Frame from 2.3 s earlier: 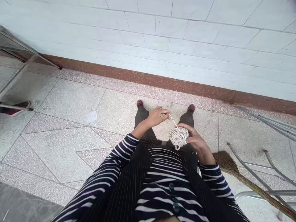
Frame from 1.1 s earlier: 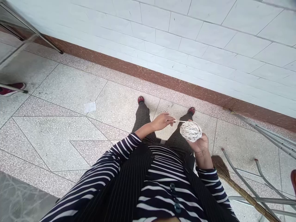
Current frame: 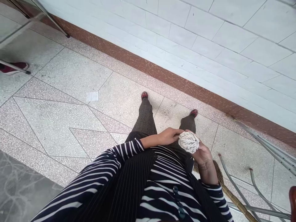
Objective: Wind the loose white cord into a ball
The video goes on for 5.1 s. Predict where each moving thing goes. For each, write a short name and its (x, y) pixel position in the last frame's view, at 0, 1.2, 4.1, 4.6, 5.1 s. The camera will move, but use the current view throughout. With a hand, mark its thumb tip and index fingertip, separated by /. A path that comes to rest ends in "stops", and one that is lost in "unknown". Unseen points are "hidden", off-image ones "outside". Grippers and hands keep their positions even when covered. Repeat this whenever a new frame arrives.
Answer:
ball of white cord: (189, 142) (186, 124) outside outside (210, 97)
left hand: (180, 138)/(188, 135) (175, 135)/(172, 136) (163, 105)/(167, 102) (162, 106)/(167, 103) (197, 102)/(197, 105)
right hand: (193, 144)/(186, 132) (182, 126)/(187, 118) unknown

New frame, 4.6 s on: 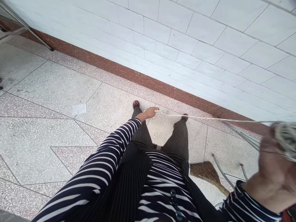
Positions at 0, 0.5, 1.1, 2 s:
ball of white cord: (287, 139) (196, 102) (215, 120) (206, 114)
left hand: (155, 113)/(159, 110) (185, 107)/(186, 110) (171, 102)/(168, 106) (190, 112)/(188, 118)

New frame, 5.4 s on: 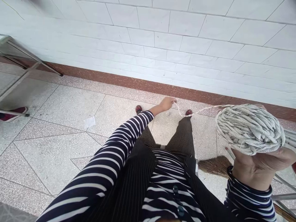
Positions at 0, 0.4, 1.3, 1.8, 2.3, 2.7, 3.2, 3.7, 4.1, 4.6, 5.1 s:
ball of white cord: (250, 128) (253, 119) (199, 112) (203, 115) (209, 119) (211, 117) (212, 115) (211, 115) (200, 113) (207, 114) (203, 112)
left hand: (171, 103)/(176, 104) (159, 114)/(162, 117) (176, 115)/(176, 117) (168, 114)/(169, 117) (176, 98)/(179, 100) (169, 122)/(170, 125) (177, 98)/(174, 103) (167, 122)/(165, 125) (170, 103)/(168, 107) (172, 117)/(172, 120) (169, 97)/(172, 101)
right hand: (260, 136)/(265, 111) (266, 126)/(275, 103) (203, 118)/(200, 103) (205, 120)/(200, 105) (209, 127)/(203, 106) (215, 126)/(208, 105) (213, 125)/(209, 103) (214, 125)/(210, 102) (202, 121)/(199, 102) (209, 120)/(207, 102) (205, 119)/(202, 102)

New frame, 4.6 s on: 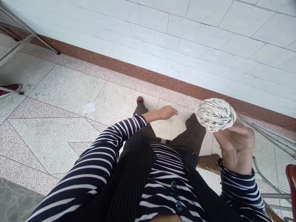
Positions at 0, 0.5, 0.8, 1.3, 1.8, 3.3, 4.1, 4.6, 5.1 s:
ball of white cord: (216, 115) (211, 112) (222, 117) (209, 113) (215, 115) (211, 112) (208, 110) (215, 114) (204, 111)
left hand: (176, 113)/(175, 116) (176, 92)/(177, 96) (182, 108)/(181, 111) (165, 102)/(165, 106) (174, 108)/(176, 112) (168, 101)/(170, 105) (165, 111)/(163, 114) (183, 111)/(181, 116) (162, 102)/(164, 106)
right hand: (223, 121)/(223, 103) (219, 120)/(217, 101) (229, 123)/(232, 106) (218, 120)/(217, 101) (222, 122)/(222, 102) (216, 121)/(217, 100) (213, 119)/(212, 97) (220, 122)/(221, 100) (208, 118)/(208, 98)

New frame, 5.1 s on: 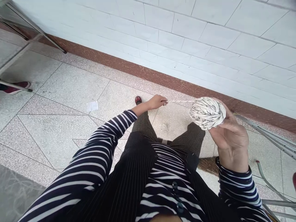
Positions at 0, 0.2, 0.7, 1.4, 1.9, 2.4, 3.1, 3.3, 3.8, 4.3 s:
ball of white cord: (208, 113) (212, 117) (222, 116) (211, 114) (203, 113) (199, 102) (190, 121) (192, 111) (181, 123) (184, 125)
left hand: (164, 102)/(166, 106) (171, 101)/(173, 105) (173, 109)/(174, 112) (192, 112)/(192, 113) (191, 113)/(192, 114) (179, 123)/(178, 127) (174, 118)/(173, 122) (174, 124)/(172, 127) (177, 119)/(176, 123) (176, 117)/(178, 118)
right hand: (212, 120)/(212, 100) (219, 124)/(216, 102) (227, 122)/(225, 105) (214, 119)/(212, 106) (203, 118)/(203, 101) (196, 108)/(204, 97) (192, 127)/(189, 109) (191, 116)/(194, 105) (181, 125)/(180, 117) (186, 129)/(182, 113)

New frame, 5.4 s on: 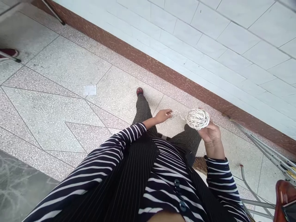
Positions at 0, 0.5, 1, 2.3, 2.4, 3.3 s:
ball of white cord: (197, 118) (201, 122) (204, 124) (286, 138) (265, 125) (279, 121)
left hand: (172, 115)/(173, 112) (178, 112)/(179, 112) (173, 105)/(174, 102) (161, 97)/(163, 97) (165, 102)/(168, 101) (167, 105)/(167, 105)
right hand: (201, 123)/(197, 109) (205, 128)/(202, 112) (209, 131)/(208, 115) unknown

